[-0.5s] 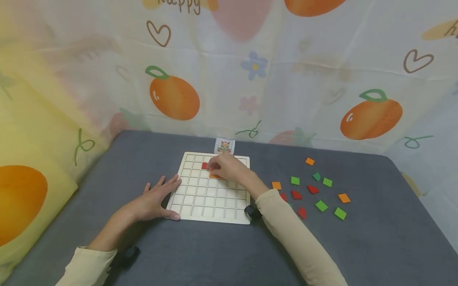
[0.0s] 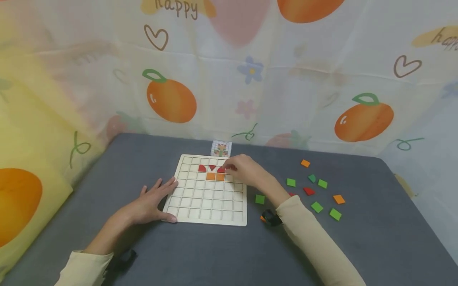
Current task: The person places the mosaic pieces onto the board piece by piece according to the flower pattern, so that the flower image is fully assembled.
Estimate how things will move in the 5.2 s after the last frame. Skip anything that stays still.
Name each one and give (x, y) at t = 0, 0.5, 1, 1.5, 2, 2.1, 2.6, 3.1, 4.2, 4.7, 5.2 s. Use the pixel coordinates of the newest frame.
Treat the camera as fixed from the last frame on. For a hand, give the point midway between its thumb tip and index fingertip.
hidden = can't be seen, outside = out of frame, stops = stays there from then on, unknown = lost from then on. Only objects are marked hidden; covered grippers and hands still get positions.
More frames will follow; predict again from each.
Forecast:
orange square tile: (273, 188) (273, 188) (273, 188) (272, 187) (274, 186) (274, 186) (265, 183) (251, 183) (224, 179) (214, 176) (201, 174)
right hand: (219, 171) (242, 174) (260, 180) (265, 185) (266, 184) (266, 184) (257, 179) (242, 178) (216, 176) (206, 172) (193, 169)

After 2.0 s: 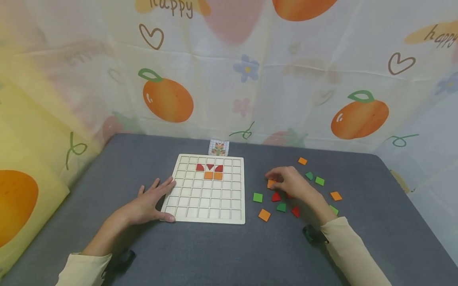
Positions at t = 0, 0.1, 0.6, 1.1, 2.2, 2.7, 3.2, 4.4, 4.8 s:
orange square tile: (271, 184) (272, 184) (263, 181) (248, 181) (222, 178) (212, 175) (198, 173) stops
right hand: (263, 183) (264, 182) (255, 177) (240, 177) (214, 175) (204, 171) (191, 168) stops

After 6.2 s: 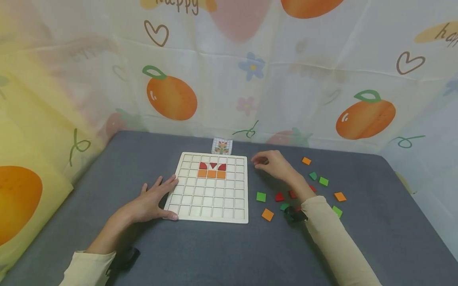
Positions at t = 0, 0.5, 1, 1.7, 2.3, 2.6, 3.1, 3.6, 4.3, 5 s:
orange square tile: (306, 160) hidden hidden (306, 162) (304, 166) (297, 166) (285, 166) (267, 165) (245, 173) (223, 176)
right hand: (249, 164) (274, 160) (294, 155) (298, 159) (297, 161) (290, 161) (277, 162) (259, 161) (235, 169) (215, 174)

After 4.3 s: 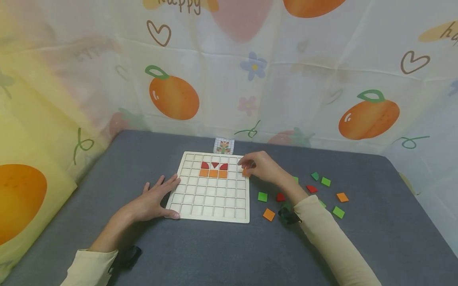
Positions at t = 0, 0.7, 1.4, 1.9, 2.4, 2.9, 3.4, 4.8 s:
orange square tile: (246, 172) (225, 175) (214, 179) stops
right hand: (237, 169) (216, 174) (204, 175) (202, 177) (202, 178) (207, 174) (223, 173) (297, 171)

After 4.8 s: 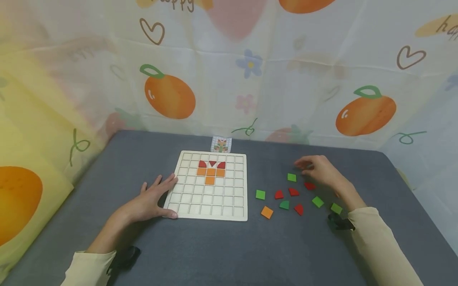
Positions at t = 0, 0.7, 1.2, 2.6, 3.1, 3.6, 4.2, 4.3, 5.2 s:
dark green quarter-circle tile: hidden (313, 173) (315, 173) (282, 173) (269, 173) (258, 175) (241, 178) (238, 178) (219, 182)
right hand: (294, 169) (305, 172) (308, 171) (276, 167) (263, 167) (251, 170) (233, 172) (230, 173) (211, 176)

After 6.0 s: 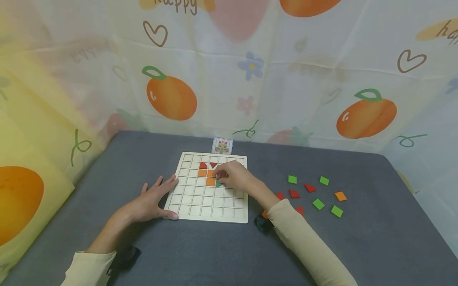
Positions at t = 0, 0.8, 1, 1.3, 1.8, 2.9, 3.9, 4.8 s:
dark green quarter-circle tile: (285, 206) (285, 206) (285, 206) (285, 206) (285, 206) (287, 207) (274, 194) (251, 180)
right hand: (212, 179) (236, 175) (245, 176) (259, 179) (278, 192) (279, 205) (266, 192) (245, 179)

